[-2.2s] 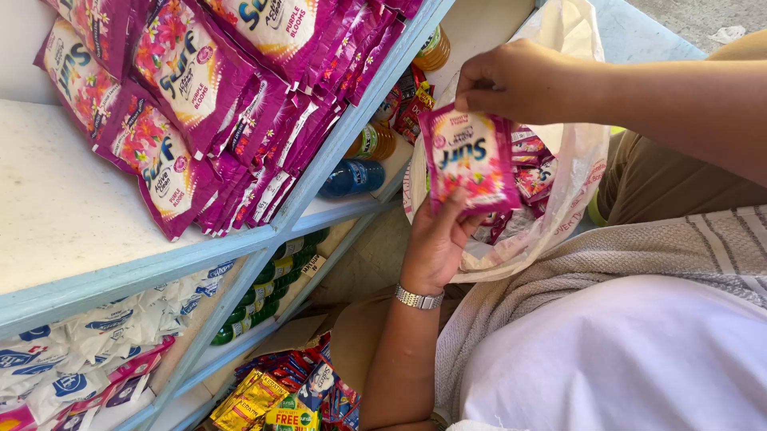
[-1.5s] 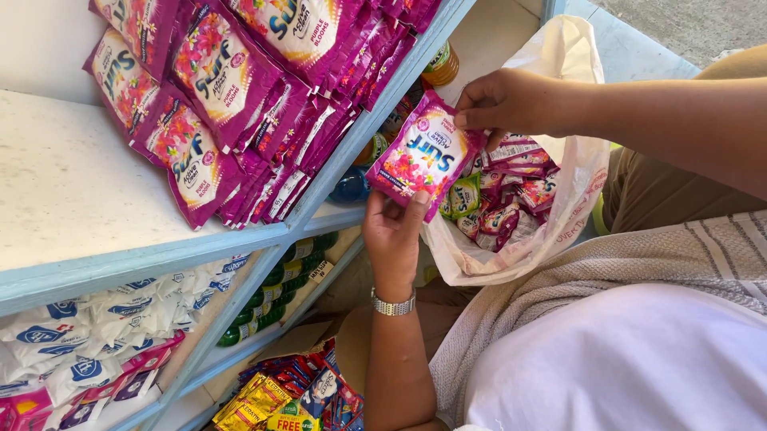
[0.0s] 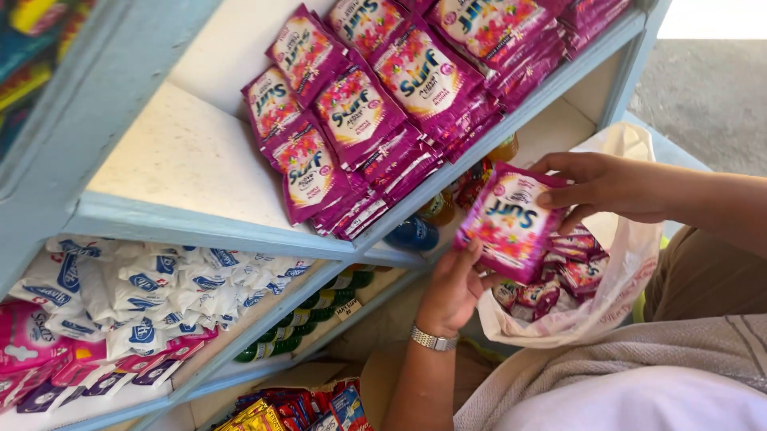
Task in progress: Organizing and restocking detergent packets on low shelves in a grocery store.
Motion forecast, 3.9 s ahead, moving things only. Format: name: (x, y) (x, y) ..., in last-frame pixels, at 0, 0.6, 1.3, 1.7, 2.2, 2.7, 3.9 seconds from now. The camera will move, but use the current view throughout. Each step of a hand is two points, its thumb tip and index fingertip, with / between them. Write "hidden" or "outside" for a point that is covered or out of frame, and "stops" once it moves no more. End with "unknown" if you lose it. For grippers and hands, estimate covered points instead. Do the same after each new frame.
purple Surf detergent packet: (512, 221) (534, 245) (512, 194) (375, 26) (365, 29) (353, 19) hidden
left hand: (473, 243)/(489, 230) (547, 270)/(534, 236) (483, 237)/(500, 210) (363, 62)/(367, 43) (327, 40)/(308, 20) (366, 58)/(362, 50) (452, 357)/(440, 326)
right hand: (534, 197)/(517, 187) (557, 229)/(552, 226) (569, 195)/(540, 176) (412, 18)/(403, 14) (384, 22)/(383, 3) (395, 32)/(381, 20) (540, 253)/(517, 238)

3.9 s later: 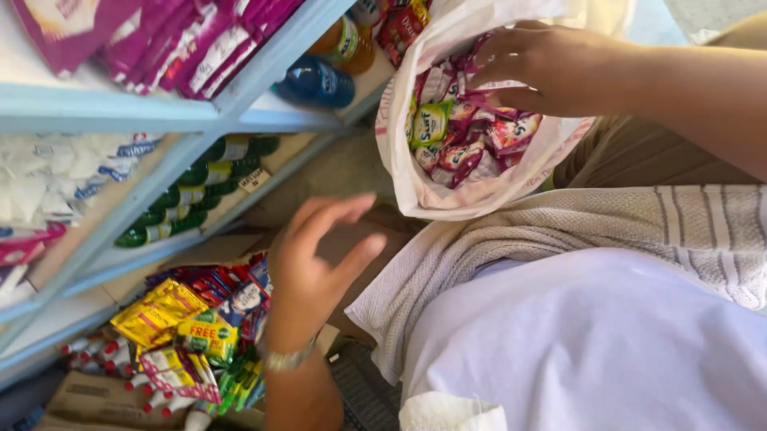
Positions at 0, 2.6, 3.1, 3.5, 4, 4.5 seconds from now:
beige striped towel: (545, 224) (523, 243) (537, 214) stops
left hand: (377, 244)/(362, 208) (371, 301)/(287, 297) (315, 323)/(288, 295) (331, 384)/(337, 371) (377, 376)/(382, 369) (392, 189)/(384, 141)

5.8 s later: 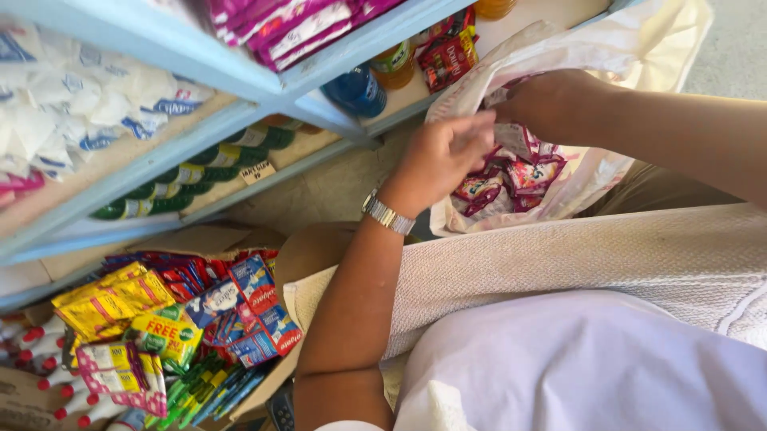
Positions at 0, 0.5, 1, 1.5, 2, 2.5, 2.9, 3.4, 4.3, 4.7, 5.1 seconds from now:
purple Surf detergent packet: (515, 138) (530, 107) (524, 101) (538, 134) (521, 109) (535, 88) (566, 71) (521, 98) (530, 112) (535, 135) (543, 105)
left hand: (491, 136)/(494, 113) (525, 227)/(528, 206) (504, 147)/(489, 118) (513, 171)/(519, 156) (456, 125)/(485, 115) (507, 132)/(485, 100) (523, 162)/(519, 155) (490, 135)/(482, 112) (497, 130)/(491, 109) (497, 143)/(491, 132) (554, 182)/(541, 137)
right hand: (527, 120)/(495, 121) (563, 94)/(546, 83) (570, 81)/(548, 72) (578, 69)/(553, 67) (562, 144)/(528, 93) (566, 104)/(544, 90) (616, 18)/(566, 16) (576, 102)/(540, 64) (576, 107)/(567, 85) (549, 150)/(521, 118) (586, 92)/(567, 72)

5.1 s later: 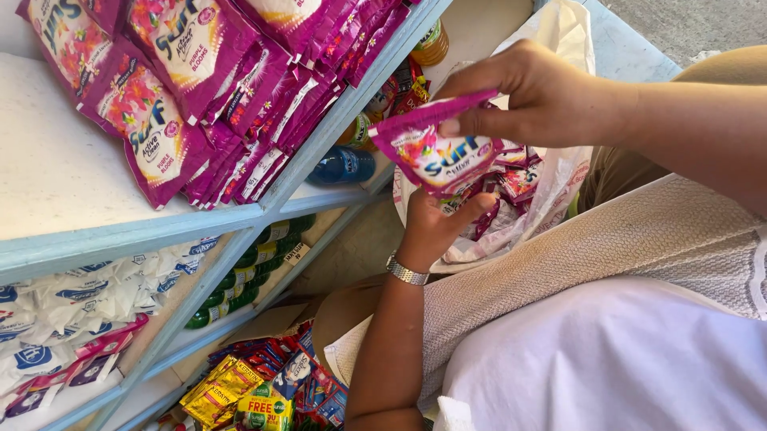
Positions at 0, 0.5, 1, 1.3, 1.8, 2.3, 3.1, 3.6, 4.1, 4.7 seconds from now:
purple Surf detergent packet: (439, 146) (462, 144) (439, 168) (420, 178) (427, 165) (450, 191) (451, 158) (468, 142) (451, 140) (422, 89)
left hand: (484, 200)/(467, 160) (446, 169)/(467, 166) (379, 164)/(430, 139) (378, 173)/(400, 151) (431, 187)/(417, 152) (425, 184)/(435, 174) (460, 183)/(445, 146) (456, 188)/(448, 157) (427, 179)/(426, 158) (362, 149)/(362, 100)
right hand: (451, 138)/(432, 125) (458, 100)/(438, 77) (481, 169)/(437, 177) (471, 183)/(427, 199) (456, 177)/(409, 124) (451, 176)/(434, 144) (446, 126)/(432, 103) (468, 122)/(461, 108) (463, 110)/(462, 99) (475, 19)/outside

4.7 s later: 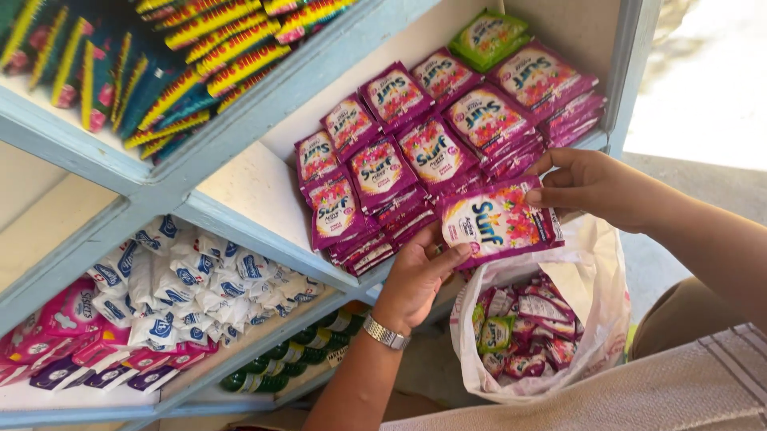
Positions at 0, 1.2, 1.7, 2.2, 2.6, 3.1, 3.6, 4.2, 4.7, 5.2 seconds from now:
purple Surf detergent packet: (499, 221) (456, 86) (480, 84) hidden hidden hidden hidden hidden hidden hidden
purple Surf detergent packet: hidden hidden hidden hidden hidden hidden hidden hidden (501, 290) (482, 269)
left hand: (458, 241)/(461, 219) (442, 73)/(433, 60) (481, 81)/(452, 57) (510, 288)/(502, 258) (536, 371)/(535, 377) (493, 295)/(500, 282) (503, 307)/(503, 285) (501, 312)/(488, 273) (500, 296)/(490, 285) (471, 283)/(463, 272)
right hand: (535, 196)/(524, 184) (486, 100)/(477, 91) (527, 109)/(517, 93) (531, 277)/(512, 265) (547, 332)/(536, 327) (534, 321)/(532, 319) (534, 315)/(528, 315) (517, 289)/(504, 292) (514, 281)/(500, 278) (505, 262)/(501, 250)

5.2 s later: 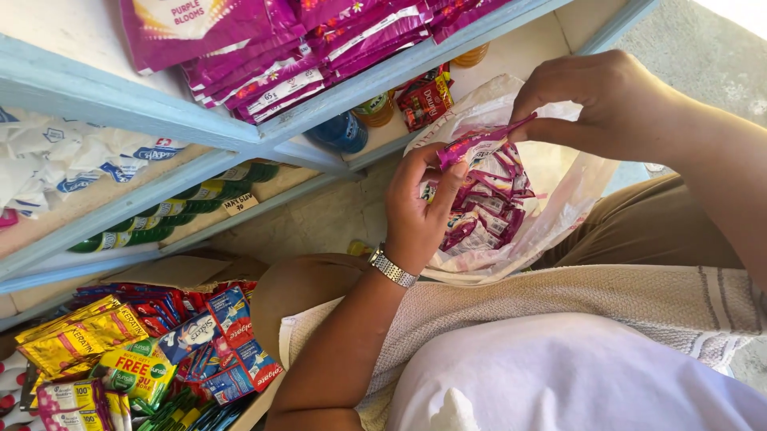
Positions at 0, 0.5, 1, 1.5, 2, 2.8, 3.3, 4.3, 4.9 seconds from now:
purple Surf detergent packet: (482, 146) (487, 145) (480, 147) (482, 145) (483, 140) (478, 136) (478, 147) (504, 177) (514, 163)
left hand: (462, 166)/(450, 147) (458, 160)/(442, 150) (452, 158)/(432, 136) (466, 166)/(461, 136) (458, 165)/(454, 138) (453, 163)/(447, 138) (463, 164)/(458, 135) (484, 183)/(476, 178) (510, 203)/(497, 166)
right hand: (522, 140)/(520, 119) (519, 142)/(521, 125) (517, 144)/(519, 126) (520, 135)/(518, 117) (509, 144)/(509, 97) (513, 125)/(503, 96) (520, 136)/(502, 118) (504, 198)/(481, 153) (524, 144)/(509, 137)

